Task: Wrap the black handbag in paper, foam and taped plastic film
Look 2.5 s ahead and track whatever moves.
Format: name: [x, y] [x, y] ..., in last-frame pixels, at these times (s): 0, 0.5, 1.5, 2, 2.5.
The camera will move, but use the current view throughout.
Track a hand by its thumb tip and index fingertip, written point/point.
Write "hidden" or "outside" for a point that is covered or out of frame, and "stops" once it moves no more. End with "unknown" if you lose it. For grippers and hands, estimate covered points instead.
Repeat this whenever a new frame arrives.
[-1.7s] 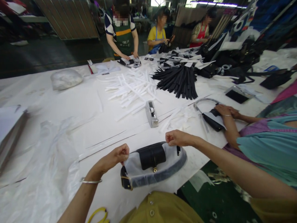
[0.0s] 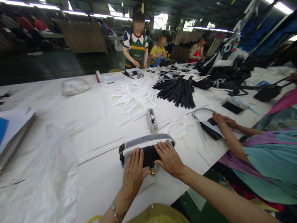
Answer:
black handbag: [148, 156] [144, 155] [146, 158] [142, 160] [135, 160]
white wrapping paper sheet: [148, 155] [146, 155] [146, 156] [140, 155] [135, 155]
left hand: [147, 167]/[142, 150] [140, 154]/[134, 139] [133, 166]/[126, 149] [66, 199]/[68, 205] [67, 205]/[66, 214]
right hand: [154, 162]/[155, 146] [145, 146]/[148, 139] [145, 150]/[141, 143] [140, 149]/[136, 140] [132, 207]/[127, 203]

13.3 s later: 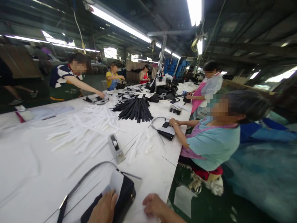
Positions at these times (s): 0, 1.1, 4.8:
black handbag: [111, 201] [104, 219] [102, 217]
white wrapping paper sheet: [110, 191] [101, 217] [101, 216]
left hand: [110, 202]/[116, 195] outside/[110, 205] outside
right hand: [146, 212]/[144, 205] [122, 206]/[111, 205] [113, 133]/[113, 135]

